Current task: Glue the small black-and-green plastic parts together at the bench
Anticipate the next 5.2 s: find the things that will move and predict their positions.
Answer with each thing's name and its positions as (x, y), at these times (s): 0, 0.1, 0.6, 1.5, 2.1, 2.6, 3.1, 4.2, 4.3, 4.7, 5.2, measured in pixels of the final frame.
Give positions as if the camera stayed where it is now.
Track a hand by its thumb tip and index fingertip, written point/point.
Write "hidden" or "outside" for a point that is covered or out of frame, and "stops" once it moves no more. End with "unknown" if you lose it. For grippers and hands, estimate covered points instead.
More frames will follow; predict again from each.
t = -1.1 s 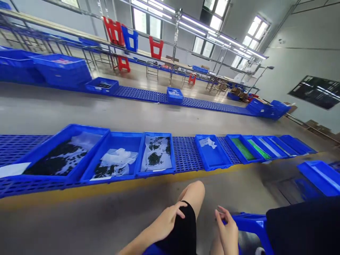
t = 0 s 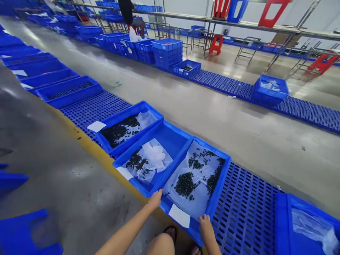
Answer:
white liner sheet: (195, 177) (195, 177) (192, 179) (192, 183) (192, 176) (197, 172) (193, 171) (192, 189) (192, 189) (189, 185) (187, 183)
left hand: (166, 197)/(164, 193) (171, 192)/(169, 187) (167, 194)/(167, 189) (178, 183)/(176, 182) (175, 181)/(176, 179) (160, 201)/(163, 196) (165, 205)/(168, 206) (167, 202)/(168, 204) (166, 203)/(167, 205) (179, 186)/(178, 185) (195, 209)/(201, 205)
right hand: (205, 225)/(198, 220) (199, 221)/(195, 214) (196, 215)/(193, 213) (205, 221)/(201, 223) (214, 203)/(212, 206) (205, 211)/(202, 210) (205, 196)/(204, 192) (208, 201)/(206, 199) (210, 195)/(207, 192) (205, 191)/(207, 187) (205, 188)/(207, 183)

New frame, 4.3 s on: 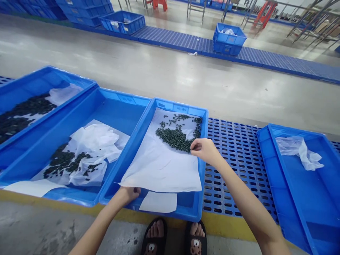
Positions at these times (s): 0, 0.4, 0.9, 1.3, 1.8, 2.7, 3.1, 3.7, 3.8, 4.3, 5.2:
white liner sheet: (167, 156) (168, 157) (165, 156) (166, 157) (171, 154) (171, 155) (171, 157) (180, 143) (179, 146) (171, 162) (171, 161)
left hand: (137, 192)/(139, 194) (146, 161)/(147, 160) (184, 180)/(190, 172) (185, 192)/(189, 178) (194, 181)/(196, 183) (167, 146)/(167, 138) (151, 165)/(145, 167) (165, 132)/(164, 135) (161, 137)/(163, 138) (145, 172)/(144, 173) (174, 124)/(172, 125)
right hand: (195, 153)/(190, 151) (191, 155)/(192, 150) (190, 153)/(191, 147) (192, 145)/(192, 142) (189, 148)/(191, 144) (179, 150)/(184, 141) (190, 190)/(184, 178) (209, 170)/(205, 171) (208, 174)/(203, 175) (183, 181)/(192, 183) (198, 121)/(197, 118)

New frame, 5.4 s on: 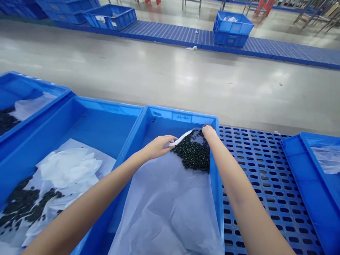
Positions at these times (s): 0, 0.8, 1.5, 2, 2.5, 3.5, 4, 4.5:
white liner sheet: (171, 197) (171, 199) (169, 205) (176, 204) (167, 196) (165, 213) (166, 217) (166, 214)
left hand: (175, 146)/(173, 147) (161, 151)/(162, 153) (158, 164)/(158, 150) (198, 142)/(209, 134) (190, 141)/(191, 146) (170, 157)/(175, 160) (151, 174)/(157, 184) (146, 174)/(155, 179)
right hand: (199, 134)/(201, 129) (204, 138)/(202, 138) (190, 150)/(190, 149) (206, 217)/(214, 227) (210, 240)/(213, 254) (196, 203)/(198, 214) (194, 162)/(196, 149) (194, 152)/(197, 143)

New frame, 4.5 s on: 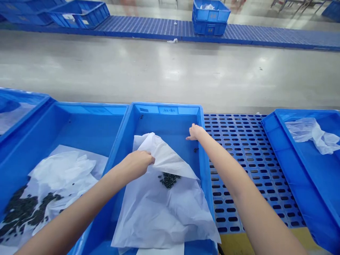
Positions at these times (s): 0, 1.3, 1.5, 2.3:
white liner sheet: (164, 195) (167, 186) stops
handful of dark green plastic parts: (169, 180) (159, 168) (164, 159) (161, 154)
left hand: (139, 163)/(149, 167) (156, 145)/(159, 139) (162, 147)/(167, 142) (162, 148)/(168, 147)
right hand: (185, 140)/(187, 132) (164, 167)/(169, 149) (164, 162)/(173, 150) (177, 147)/(168, 145)

